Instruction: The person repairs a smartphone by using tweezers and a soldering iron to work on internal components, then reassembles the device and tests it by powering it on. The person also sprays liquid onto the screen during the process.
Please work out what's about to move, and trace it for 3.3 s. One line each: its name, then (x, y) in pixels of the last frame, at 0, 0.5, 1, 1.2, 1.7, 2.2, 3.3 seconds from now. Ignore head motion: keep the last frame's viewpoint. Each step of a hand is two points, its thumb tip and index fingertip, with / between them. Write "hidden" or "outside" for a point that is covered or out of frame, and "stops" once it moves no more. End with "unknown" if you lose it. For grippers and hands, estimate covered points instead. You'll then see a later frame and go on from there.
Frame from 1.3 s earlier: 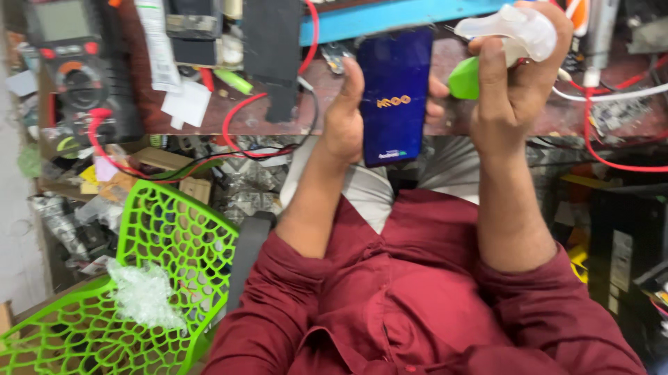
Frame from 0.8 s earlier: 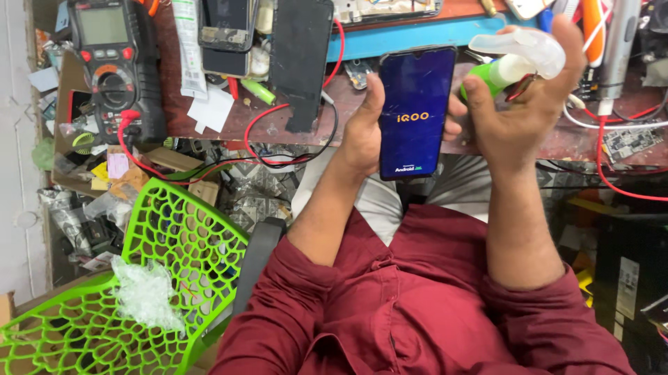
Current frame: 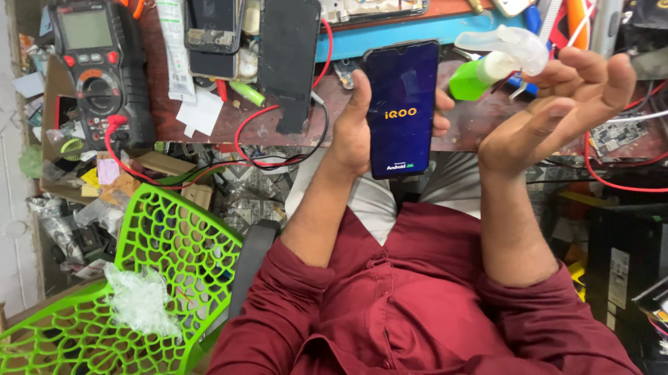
iQOO smartphone with open back: (402, 109) (407, 120) (450, 160) (437, 170) (410, 192) (386, 196) (351, 205)
small clear plastic bag of parts: hidden hidden (482, 120) (482, 120) (439, 87) (401, 78) (388, 76)
left hand: (350, 76)/(429, 83) (351, 85)/(437, 95) (465, 211)/(454, 115) (447, 205)/(447, 123) (409, 225)/(420, 152) (398, 232)/(394, 160) (317, 167)/(376, 159)
right hand: (563, 108)/(625, 58) (596, 125)/(638, 78) (577, 151)/(594, 122) (452, 148)/(457, 145) (417, 135)/(419, 105) (388, 130)/(391, 104) outside

